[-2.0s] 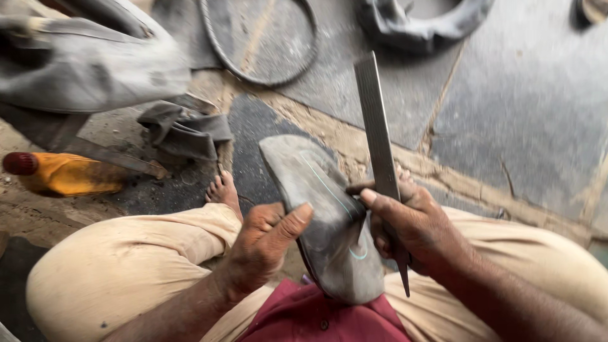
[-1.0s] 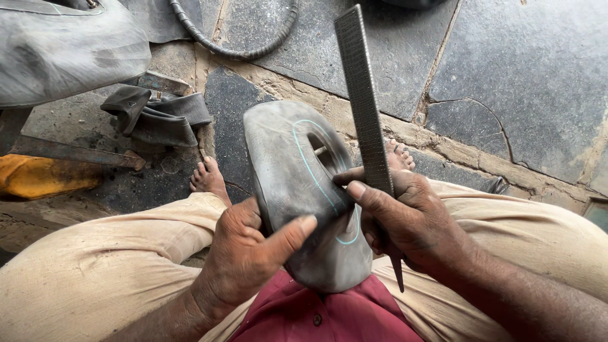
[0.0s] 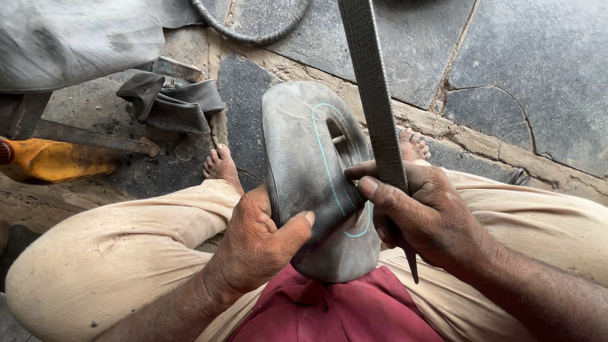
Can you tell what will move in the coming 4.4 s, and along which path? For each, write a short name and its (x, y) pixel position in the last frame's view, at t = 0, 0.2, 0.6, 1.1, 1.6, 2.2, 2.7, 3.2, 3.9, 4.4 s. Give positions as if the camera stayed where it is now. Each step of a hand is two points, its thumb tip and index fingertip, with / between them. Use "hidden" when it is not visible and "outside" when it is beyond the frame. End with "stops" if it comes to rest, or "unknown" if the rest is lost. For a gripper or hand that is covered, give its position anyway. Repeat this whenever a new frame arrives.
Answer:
flat metal file: (381, 123) (379, 124) (383, 123) (384, 125) (401, 121) (401, 121) (398, 126) stops
left hand: (310, 220)/(316, 206) (320, 214)/(321, 206) (278, 174)/(286, 179) (286, 179)/(300, 207) (300, 200)/(308, 210) (316, 235)/(320, 193) (307, 226)/(307, 196) (306, 224)/(310, 194) (307, 228)/(315, 192) (310, 228)/(315, 194)
right hand: (371, 188)/(351, 186) (369, 189)/(350, 187) (372, 185)/(352, 184) (373, 185)/(354, 182) (382, 171)/(362, 172) (381, 168)/(362, 167) stops

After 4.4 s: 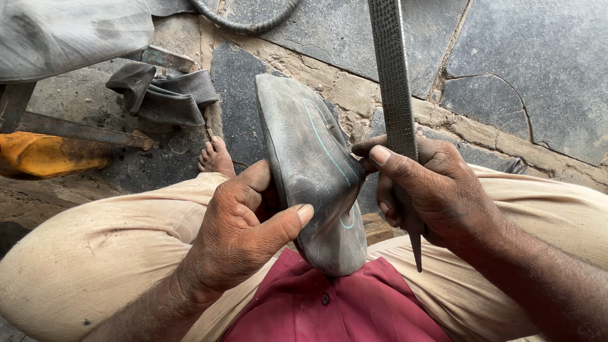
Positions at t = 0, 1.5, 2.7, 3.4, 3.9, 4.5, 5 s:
grey rubber inner tube with a turquoise line: (313, 173) (316, 171) (311, 177) (293, 166) (293, 167) (279, 163) (264, 154)
flat metal file: (398, 111) (398, 111) (381, 116) (347, 116) (326, 133) (307, 161) (303, 180)
left hand: (306, 215)/(311, 181) (309, 219)/(312, 183) (292, 179)/(299, 209) (285, 174)/(276, 209) (285, 175)/(271, 213) (287, 179)/(274, 208) (288, 187)/(272, 210)
right hand: (382, 151)/(359, 157) (382, 152)/(360, 157) (370, 168)/(350, 164) (363, 187)/(366, 161) (359, 195)/(376, 155) (356, 199)/(368, 174) (353, 204)/(362, 182)

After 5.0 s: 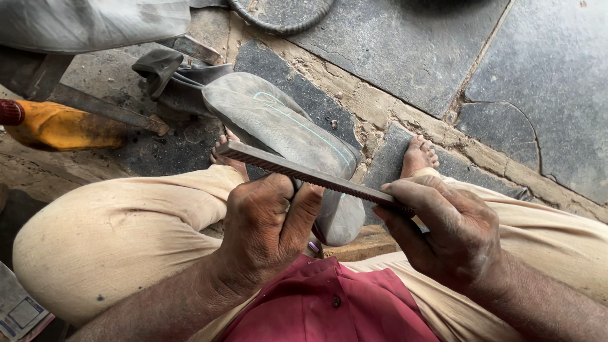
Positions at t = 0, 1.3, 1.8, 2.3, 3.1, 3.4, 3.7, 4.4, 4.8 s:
flat metal file: (333, 182) (335, 182) (334, 173) (331, 176) (412, 115) (407, 115) (404, 117) (399, 119) (398, 120)
left hand: (320, 187)/(299, 208) (298, 173)/(287, 200) (302, 177)/(290, 208) (302, 174)/(284, 205) (314, 198)/(307, 203) (316, 199)/(307, 205) (320, 199)/(313, 204) (326, 201)/(313, 209) (327, 201)/(308, 216)
right hand: (379, 212)/(393, 191) (379, 212)/(390, 188) (379, 206)/(391, 182) (377, 208)/(389, 183) (420, 174)/(412, 159) (420, 173)/(410, 159) (419, 173)/(407, 160) (416, 175)/(405, 163) (415, 177)/(404, 165)

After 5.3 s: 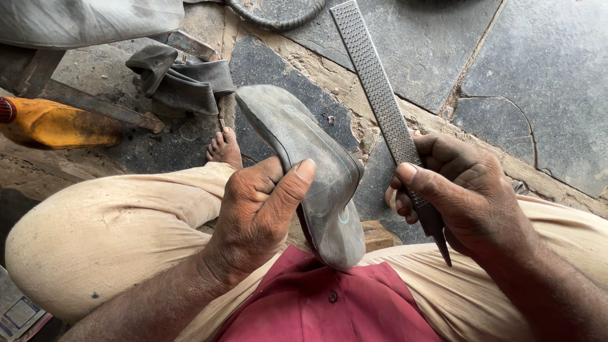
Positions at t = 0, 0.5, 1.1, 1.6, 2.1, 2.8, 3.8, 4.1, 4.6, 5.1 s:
grey rubber inner tube with a turquoise line: (313, 171) (312, 163) (315, 162) (309, 160) (314, 161) (306, 156) (344, 175) (327, 171) (321, 164) (322, 167)
flat metal file: (392, 128) (388, 134) (389, 152) (389, 154) (388, 164) (328, 227) hidden hidden hidden (436, 159)
left hand: (309, 174)/(299, 202) (307, 170)/(291, 204) (306, 170)/(289, 204) (307, 170)/(295, 205) (309, 169)/(292, 205) (308, 168)/(294, 200) (348, 182)/(324, 218) (336, 185)/(321, 217) (318, 177)/(327, 195) (310, 180)/(294, 211)
right hand: (410, 171)/(395, 157) (402, 174)/(390, 165) (400, 178)/(375, 163) (409, 166)/(374, 169) (408, 162)/(367, 179) (382, 262)/(360, 206) (318, 173)/(313, 139) (336, 175)/(330, 144) (382, 180)/(377, 155) (423, 185)/(412, 169)

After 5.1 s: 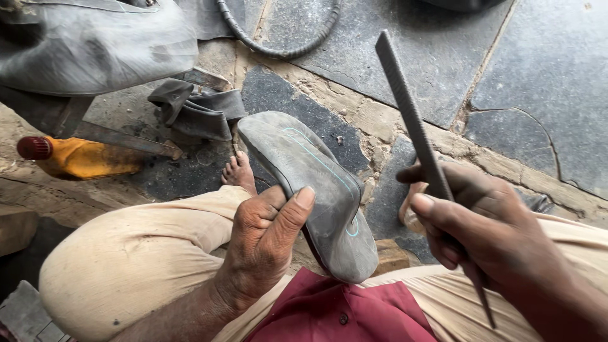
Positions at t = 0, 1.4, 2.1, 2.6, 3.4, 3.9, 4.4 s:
grey rubber inner tube with a turquoise line: (318, 188) (324, 182) (291, 178) (294, 169) (329, 185) (343, 194) (351, 186)
flat metal file: (433, 176) (400, 176) hidden hidden (419, 167) (408, 180) (418, 175)
left hand: (307, 200)/(293, 231) (307, 194)/(302, 227) (273, 198)/(275, 209) (276, 187)/(279, 182) (309, 206)/(328, 208) (322, 200)/(327, 214) (329, 212)/(306, 230)
right hand: (420, 202)/(410, 186) (387, 210)/(378, 185) outside/(389, 273) outside/(400, 271) (404, 178)/(385, 165) (394, 195)/(377, 182) (403, 190)/(382, 177)

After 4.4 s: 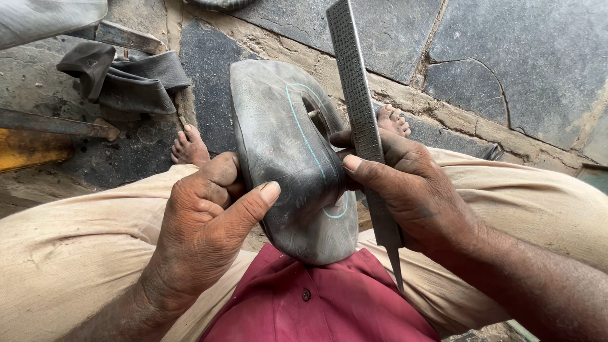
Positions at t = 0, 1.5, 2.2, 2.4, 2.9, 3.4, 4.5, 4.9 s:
left hand: (272, 194)/(247, 217) (290, 215)/(273, 199) (293, 218)/(266, 211) (292, 216)/(258, 215) (289, 209)/(254, 217) (290, 211)/(256, 216) (288, 211)/(258, 217) (287, 207)/(267, 211)

